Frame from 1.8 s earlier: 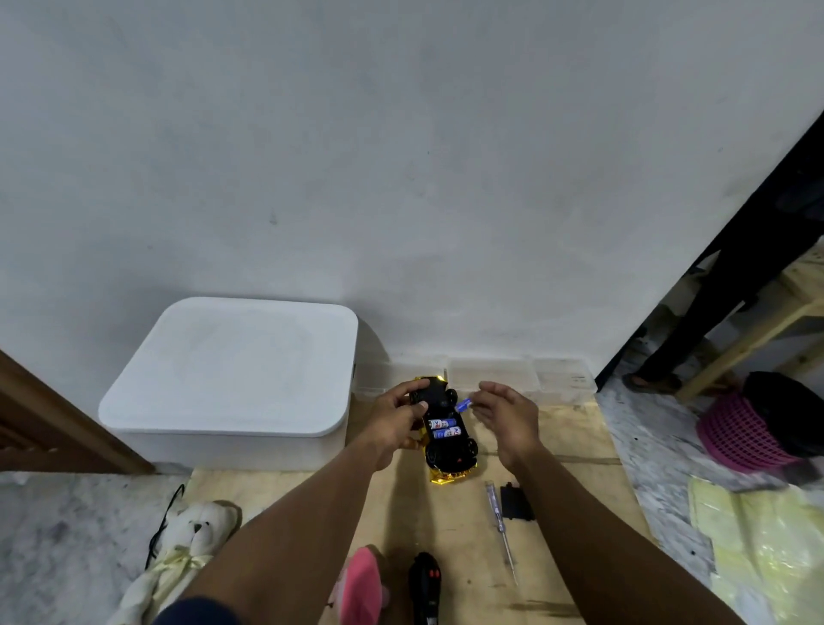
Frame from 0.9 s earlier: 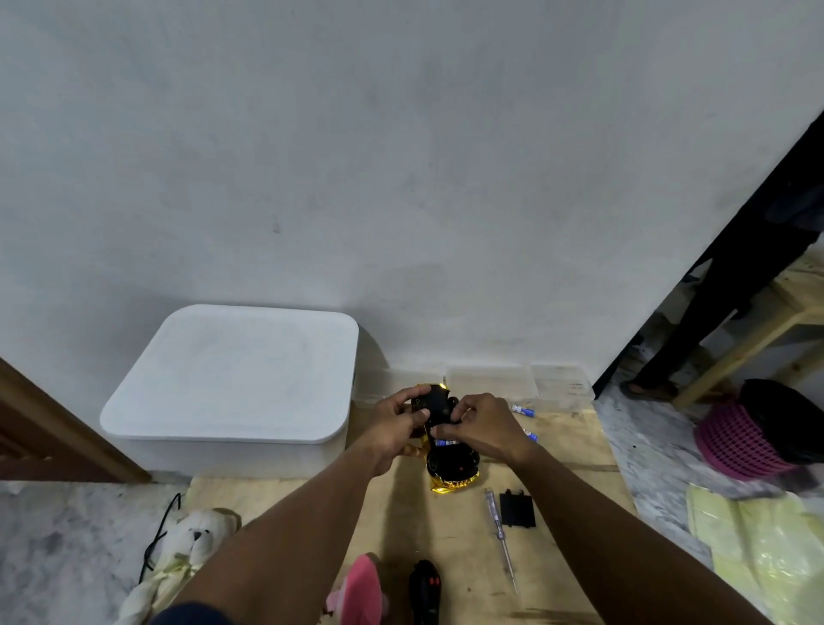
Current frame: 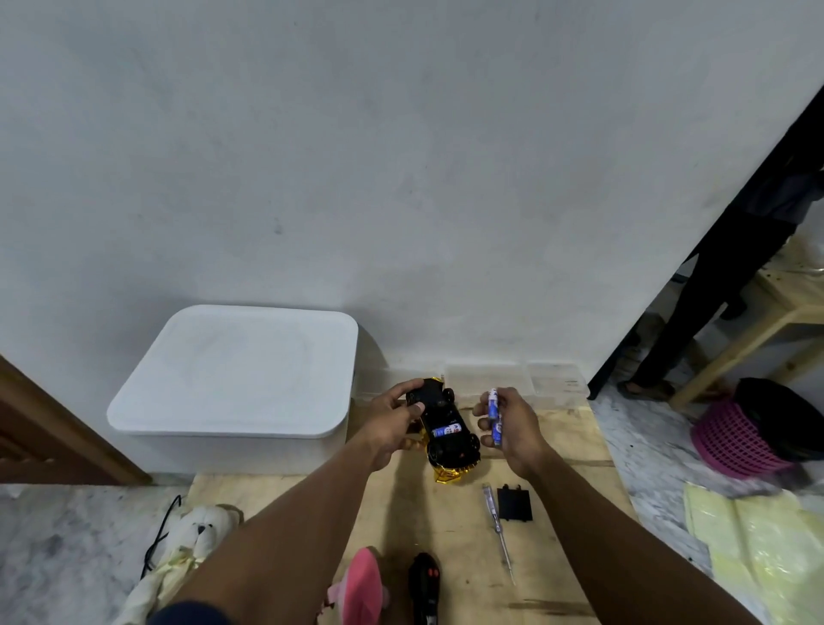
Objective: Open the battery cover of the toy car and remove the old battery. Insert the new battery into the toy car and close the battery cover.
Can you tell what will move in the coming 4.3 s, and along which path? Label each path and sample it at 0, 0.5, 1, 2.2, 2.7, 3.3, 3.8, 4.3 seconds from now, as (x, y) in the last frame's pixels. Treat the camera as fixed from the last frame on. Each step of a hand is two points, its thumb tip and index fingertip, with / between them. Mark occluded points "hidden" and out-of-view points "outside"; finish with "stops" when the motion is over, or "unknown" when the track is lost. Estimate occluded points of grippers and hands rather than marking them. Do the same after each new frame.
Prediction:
black and gold toy car: (444, 429) (449, 433) (445, 419) (446, 417) (440, 468) (431, 493) (420, 469) (420, 469)
blue and white battery: (447, 430) (452, 434) (452, 421) (478, 393) hidden hidden hidden hidden
left hand: (422, 409)/(429, 383) (426, 410)/(434, 385) (429, 399)/(430, 372) (423, 398)/(428, 371) (419, 443)/(432, 417) (430, 461)/(430, 435) (434, 421)/(443, 409) (526, 397)/(535, 393)
right hand: (495, 395)/(481, 403) (485, 415)/(466, 411) (455, 411)/(458, 416) (478, 385)/(475, 386) (463, 401)/(468, 430) (466, 438)/(479, 468) (488, 423)/(505, 450) (564, 414)/(576, 414)

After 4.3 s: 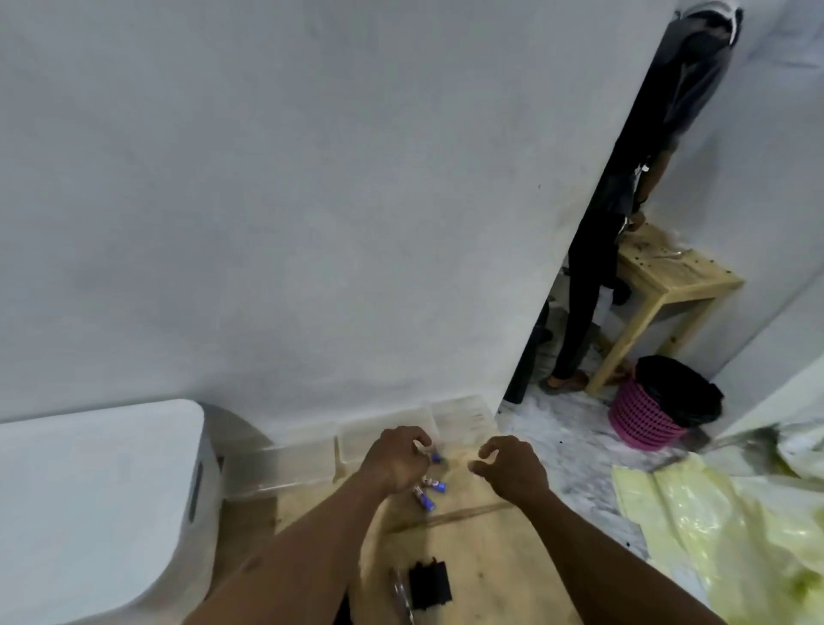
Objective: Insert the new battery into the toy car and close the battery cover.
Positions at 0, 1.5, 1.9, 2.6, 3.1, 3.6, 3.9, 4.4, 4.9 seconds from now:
blue and white battery: hidden hidden hidden (511, 425) (482, 424) (454, 423) stops
blue and white battery: (431, 455) hidden hidden (422, 478) stops
left hand: (422, 457)/(432, 447) (468, 430)/(473, 415) (481, 440)/(473, 427) (465, 388)/(465, 381) (464, 377)/(466, 379) (464, 403)/(462, 392) (451, 440)/(457, 421) (450, 436)/(452, 424) (419, 440)/(424, 426)
right hand: (467, 464)/(479, 461) (483, 434)/(493, 430) (481, 432)/(491, 431) (496, 424)/(504, 426) (443, 430)/(442, 427) (488, 420)/(485, 421) (481, 433)/(479, 414) (465, 449)/(462, 425) (469, 453)/(461, 428)

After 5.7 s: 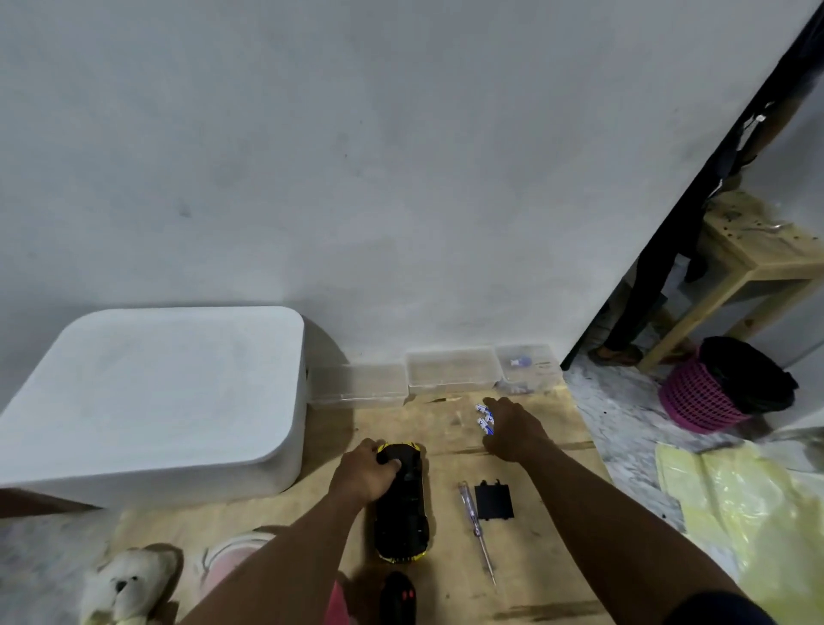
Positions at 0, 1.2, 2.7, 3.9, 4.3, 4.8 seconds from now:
black and gold toy car: (400, 501) (393, 459) (408, 429) (394, 436) (404, 427) (404, 433)
blue and white battery: (485, 412) (465, 415) (415, 400) (396, 410) stops
blue and white battery: (488, 420) hidden hidden hidden (454, 399) (421, 390)
blue and white battery: (485, 427) hidden hidden hidden (470, 410) hidden
left hand: (398, 460)/(385, 450) (378, 425)/(384, 420) (383, 397)/(394, 389) (376, 402)/(383, 388) (380, 400)/(383, 396) (383, 403)/(382, 402)
right hand: (486, 435)/(485, 402) (458, 430)/(465, 431) (419, 407)/(417, 393) (411, 414)/(410, 410) (437, 372)/(449, 387) (418, 417)/(415, 392)

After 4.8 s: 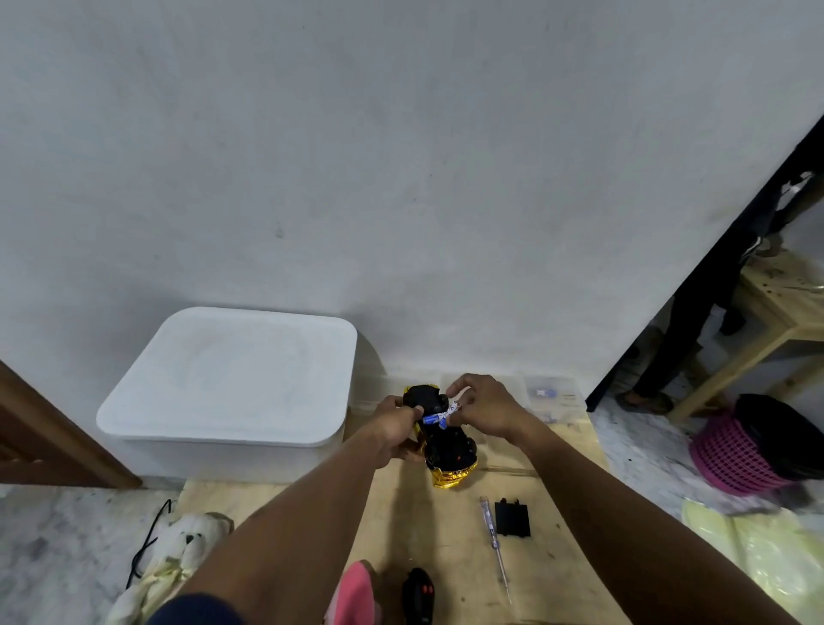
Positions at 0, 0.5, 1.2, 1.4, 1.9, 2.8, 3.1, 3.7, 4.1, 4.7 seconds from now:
black and gold toy car: (440, 434) (435, 436) (433, 429) (435, 431) (434, 426) (433, 419) (429, 414) (426, 425) (428, 422) (428, 418)
blue and white battery: (434, 419) (428, 417) (428, 414) (431, 416) (430, 410) (429, 403) (424, 401) (422, 410) (424, 409) (424, 404)
blue and white battery: (455, 403) (446, 410) (433, 420) (433, 420) (434, 419) (433, 412) (430, 409) (426, 419) (428, 418) (428, 413)
blue and white battery: hidden hidden hidden hidden hidden (446, 409) (437, 414) (432, 427) (432, 426) (433, 421)
left hand: (419, 410)/(418, 410) (416, 408)/(415, 409) (409, 413)/(409, 393) (414, 416)/(412, 392) (422, 425)/(416, 390) (421, 409)/(415, 388) (411, 397)/(407, 384) (406, 404)/(404, 374) stops
right hand: (451, 426)/(450, 403) (428, 419)/(413, 404) (421, 429)/(438, 394) (423, 432)/(443, 416) (452, 412)/(447, 397) (442, 390)/(448, 386) (454, 399)/(448, 391) (446, 418)/(439, 416) (445, 416)/(443, 411) (446, 409)/(446, 410)

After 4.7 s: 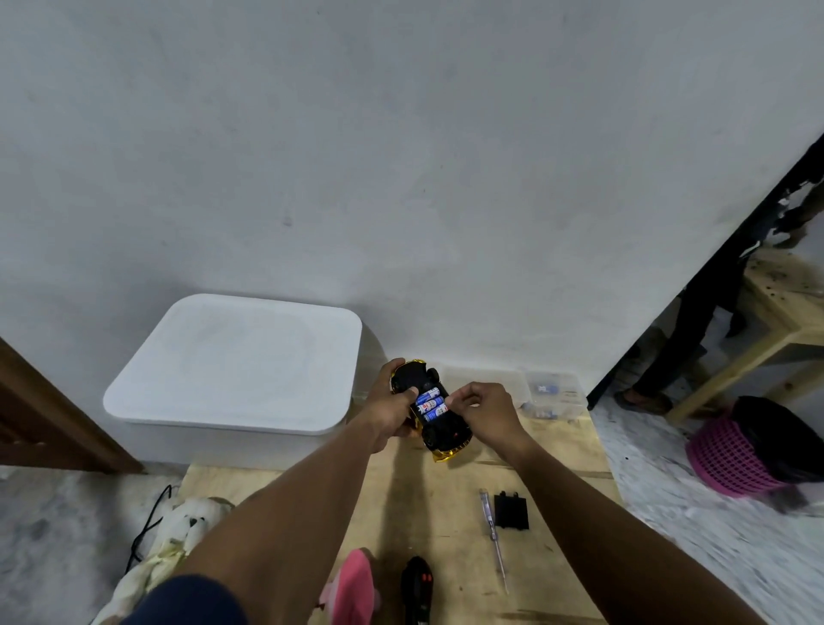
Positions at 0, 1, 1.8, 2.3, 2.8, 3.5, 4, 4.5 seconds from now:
black and gold toy car: (431, 410) (432, 410) (436, 435) (443, 428) (444, 431) (448, 425) (440, 424) (436, 423)
black battery cover: (511, 512) (511, 512) (513, 513) (475, 409) (445, 421) (448, 418) (441, 419) (436, 418)
blue and white battery: (427, 396) (428, 399) (435, 421) (440, 412) hidden hidden hidden hidden
blue and white battery: (431, 405) (432, 406) (436, 430) (442, 422) hidden hidden hidden hidden
blue and white battery: (436, 412) (437, 415) (438, 441) (444, 432) hidden hidden hidden hidden
left hand: (413, 390)/(409, 361) (414, 389)/(408, 367) (417, 407)/(420, 380) (424, 398)/(426, 369) (428, 398)/(430, 369) (427, 389)/(431, 366) (441, 405)/(427, 364) (438, 407)/(427, 364)
right hand: (450, 401)/(450, 403) (504, 452)/(503, 450) (522, 511)/(517, 501) (489, 398)/(481, 391) (463, 402)/(448, 401) (450, 399)/(445, 394) stops

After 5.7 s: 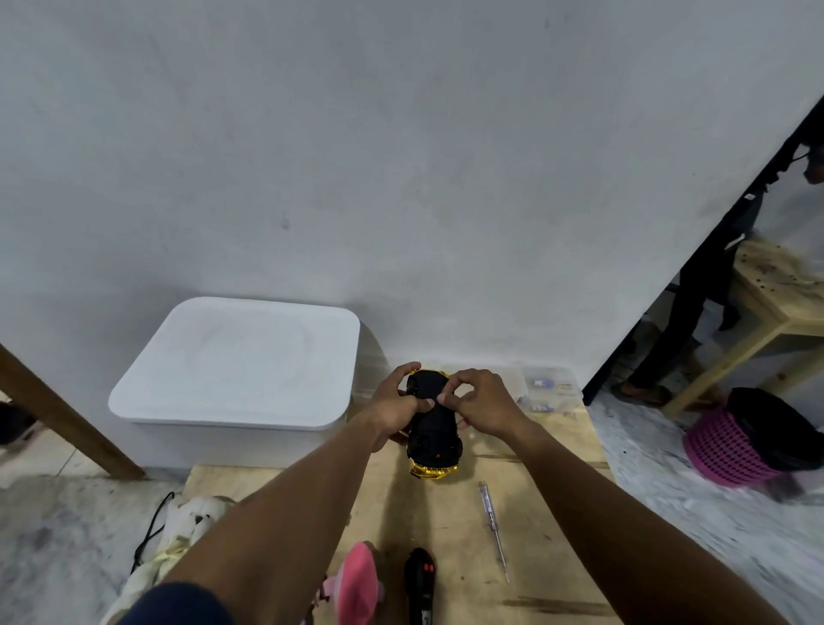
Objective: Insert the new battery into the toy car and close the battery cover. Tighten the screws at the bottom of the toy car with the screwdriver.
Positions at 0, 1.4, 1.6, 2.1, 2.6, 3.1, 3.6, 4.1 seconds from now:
clear-handled screwdriver: (493, 526) (450, 343) (448, 344) (450, 344) (445, 348) (439, 350) stops
left hand: (431, 403)/(424, 365) (421, 399)/(437, 389) (422, 398)/(439, 387) (421, 400)/(437, 389) (420, 402)/(435, 390) stops
right hand: (440, 396)/(445, 396) (458, 340)/(468, 299) (458, 342)/(466, 299) (462, 345)/(466, 298) (452, 344)/(462, 305) (448, 344)/(453, 309) (438, 340)/(451, 311) (446, 337)/(444, 309)

